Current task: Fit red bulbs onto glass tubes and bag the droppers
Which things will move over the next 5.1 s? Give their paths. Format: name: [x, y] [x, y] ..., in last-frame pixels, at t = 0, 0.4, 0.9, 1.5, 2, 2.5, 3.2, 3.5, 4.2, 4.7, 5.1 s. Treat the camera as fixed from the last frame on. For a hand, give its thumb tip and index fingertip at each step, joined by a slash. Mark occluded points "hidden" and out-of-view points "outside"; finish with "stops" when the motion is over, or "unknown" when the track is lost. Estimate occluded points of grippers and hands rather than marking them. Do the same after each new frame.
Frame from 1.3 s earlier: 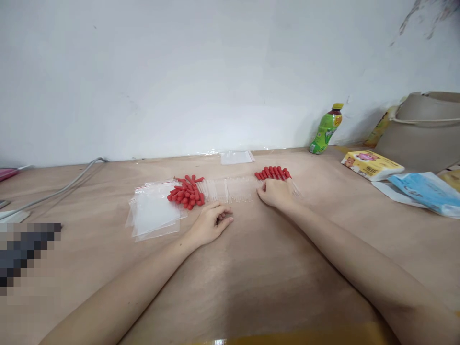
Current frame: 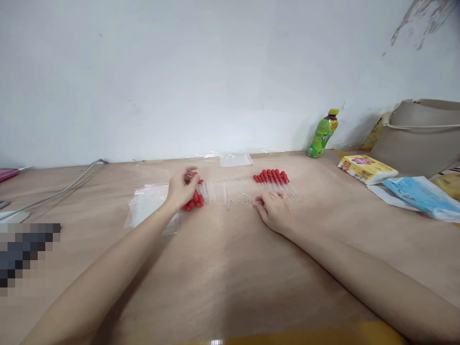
red rubber bulb: [190, 175] [223, 213] [224, 214] [227, 219] [224, 221] [224, 223] hidden hidden hidden hidden hidden
clear glass tube: [254, 199] [242, 209] [239, 215] [239, 216] [238, 220] [236, 222] hidden hidden hidden hidden hidden
left hand: [202, 178]/[200, 175] [228, 217]/[220, 216] [228, 216]/[232, 215] [230, 221]/[233, 221] [230, 223]/[231, 222] [231, 226]/[232, 225] [228, 220]/[231, 214] [228, 220]/[229, 219] [228, 221]/[230, 221] [228, 221]/[230, 220] [197, 179]/[201, 180]
right hand: [256, 202]/[257, 202] [251, 213]/[246, 211] [248, 217]/[241, 216] [248, 216]/[242, 217] [246, 219]/[243, 223] [241, 221]/[243, 230] [264, 182]/[268, 191] [264, 183]/[268, 190] [255, 185]/[262, 192] [258, 191]/[260, 196] [262, 194]/[263, 195]

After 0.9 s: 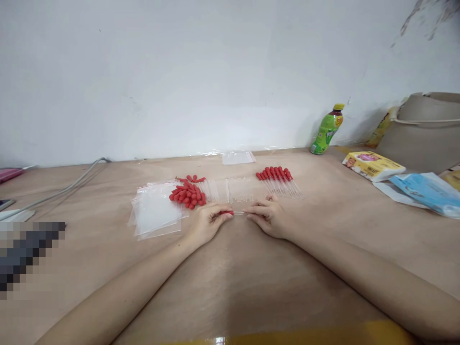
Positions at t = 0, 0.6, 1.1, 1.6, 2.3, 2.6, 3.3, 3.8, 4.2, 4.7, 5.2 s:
red rubber bulb: hidden hidden hidden hidden hidden hidden [201, 180] [201, 180] [201, 180] [203, 176] [220, 198]
left hand: [231, 214]/[234, 212] [233, 219]/[236, 219] [233, 221]/[234, 220] [234, 223]/[235, 223] [230, 218]/[233, 212] [230, 218]/[231, 217] [230, 219]/[232, 219] [231, 219]/[232, 218] [199, 177]/[202, 178] [199, 179]/[204, 180] [219, 199]/[220, 197]
right hand: [251, 215]/[244, 214] [251, 214]/[244, 215] [249, 217]/[245, 221] [244, 219]/[246, 228] [267, 180]/[271, 189] [266, 181]/[271, 188] [258, 183]/[264, 189] [260, 189]/[263, 194] [265, 192]/[266, 192] [263, 198]/[263, 200] [263, 198]/[257, 197]

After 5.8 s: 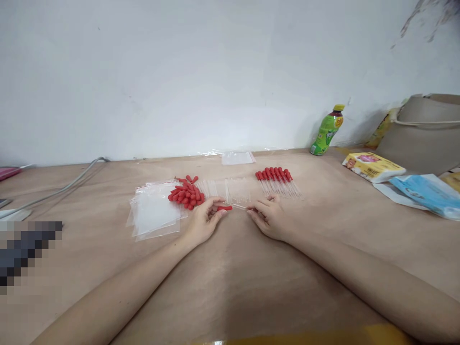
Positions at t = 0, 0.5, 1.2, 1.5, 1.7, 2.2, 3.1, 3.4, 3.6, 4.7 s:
red rubber bulb: [225, 208] [223, 209] [228, 216] [227, 215] [225, 210] [228, 216] [231, 212] [249, 183] [266, 169] hidden
clear glass tube: [241, 206] [238, 210] [241, 214] [239, 215] [238, 211] [240, 216] [243, 213] [260, 191] [272, 177] hidden
left hand: [225, 210]/[225, 202] [227, 212]/[229, 208] [232, 219]/[235, 216] [233, 218]/[236, 214] [231, 215]/[232, 208] [232, 220]/[234, 215] [231, 217]/[230, 205] [229, 217]/[230, 206] [229, 217]/[231, 210] [229, 217]/[230, 215]
right hand: [251, 211]/[247, 212] [247, 216]/[244, 217] [250, 214]/[246, 216] [246, 213]/[246, 218] [245, 213]/[243, 213] [246, 216]/[245, 217] [249, 214]/[247, 216] [262, 191]/[265, 198] [271, 177]/[277, 186] [253, 188]/[257, 193]

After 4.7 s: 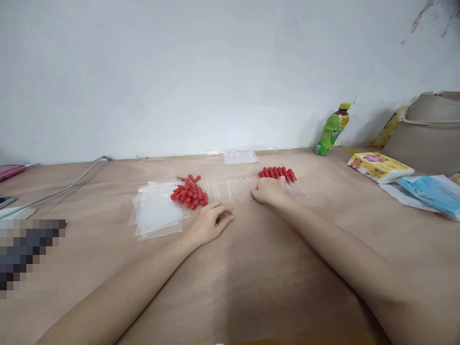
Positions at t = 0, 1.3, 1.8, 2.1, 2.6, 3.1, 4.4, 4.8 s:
red rubber bulb: [197, 179] [210, 175] [227, 210] [228, 210] [231, 218] [232, 216] [231, 217] [235, 207]
clear glass tube: hidden [249, 204] [246, 207] [243, 209] [243, 215] [244, 215] [244, 216] [248, 209]
left hand: [232, 217]/[233, 215] [217, 178]/[217, 174] [231, 213]/[228, 210] [232, 213]/[232, 208] [234, 218]/[236, 220] [235, 217]/[237, 220] [237, 220]/[239, 217] [232, 216]/[234, 201]
right hand: [256, 187]/[260, 193] [259, 208]/[252, 205] [255, 210]/[251, 209] [253, 213]/[248, 212] [252, 215]/[246, 216] [252, 213]/[247, 216] [248, 215]/[250, 220] [253, 209]/[255, 213]

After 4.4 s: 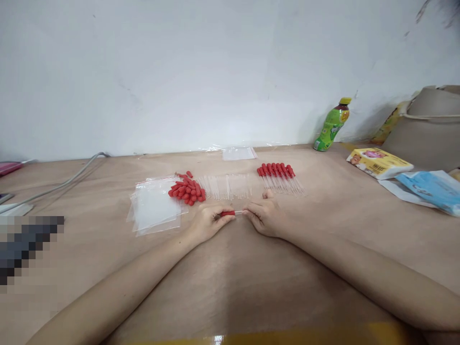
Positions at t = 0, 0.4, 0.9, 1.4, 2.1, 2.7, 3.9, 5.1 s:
red rubber bulb: [228, 213] [232, 203] [274, 167] hidden hidden hidden hidden hidden
red rubber bulb: hidden hidden hidden [188, 174] [188, 174] hidden [224, 205] [226, 214]
clear glass tube: hidden hidden hidden hidden hidden [248, 197] [239, 206] [239, 213]
left hand: [234, 216]/[236, 213] [229, 212]/[231, 198] [229, 212]/[234, 207] [230, 212]/[233, 210] [218, 197]/[218, 198] [199, 169]/[195, 171] [229, 209]/[229, 204] [232, 217]/[233, 216]
right hand: [245, 211]/[248, 216] [250, 205]/[252, 209] [271, 170]/[276, 181] [264, 175]/[269, 184] [253, 183]/[256, 183] [256, 198]/[258, 201] [249, 210]/[244, 210] [248, 212]/[243, 213]

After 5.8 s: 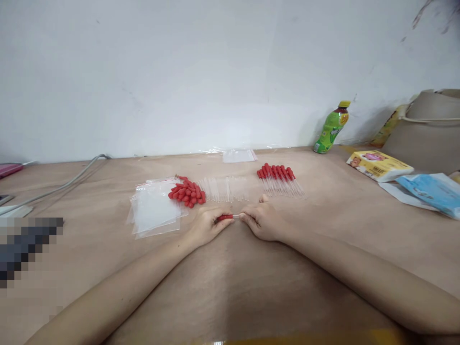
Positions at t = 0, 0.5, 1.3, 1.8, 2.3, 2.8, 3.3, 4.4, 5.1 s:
red rubber bulb: [225, 218] [229, 212] [256, 174] [253, 174] [248, 175] [252, 174] stops
clear glass tube: [238, 217] [241, 214] hidden hidden hidden hidden [258, 185] stops
clear glass tube: hidden hidden hidden hidden hidden hidden [255, 197] [251, 196] [240, 207]
left hand: [233, 219]/[234, 219] [229, 215]/[230, 202] [229, 215]/[230, 216] [229, 215]/[229, 216] [229, 215]/[230, 216] [222, 204]/[224, 204] [182, 178]/[187, 177] unknown
right hand: [243, 215]/[246, 222] [246, 214]/[250, 220] [259, 180]/[264, 186] [254, 180]/[260, 187] [251, 186]/[254, 189] [256, 184]/[260, 189] [260, 198]/[261, 198] [258, 199]/[254, 198] [250, 211]/[247, 211]

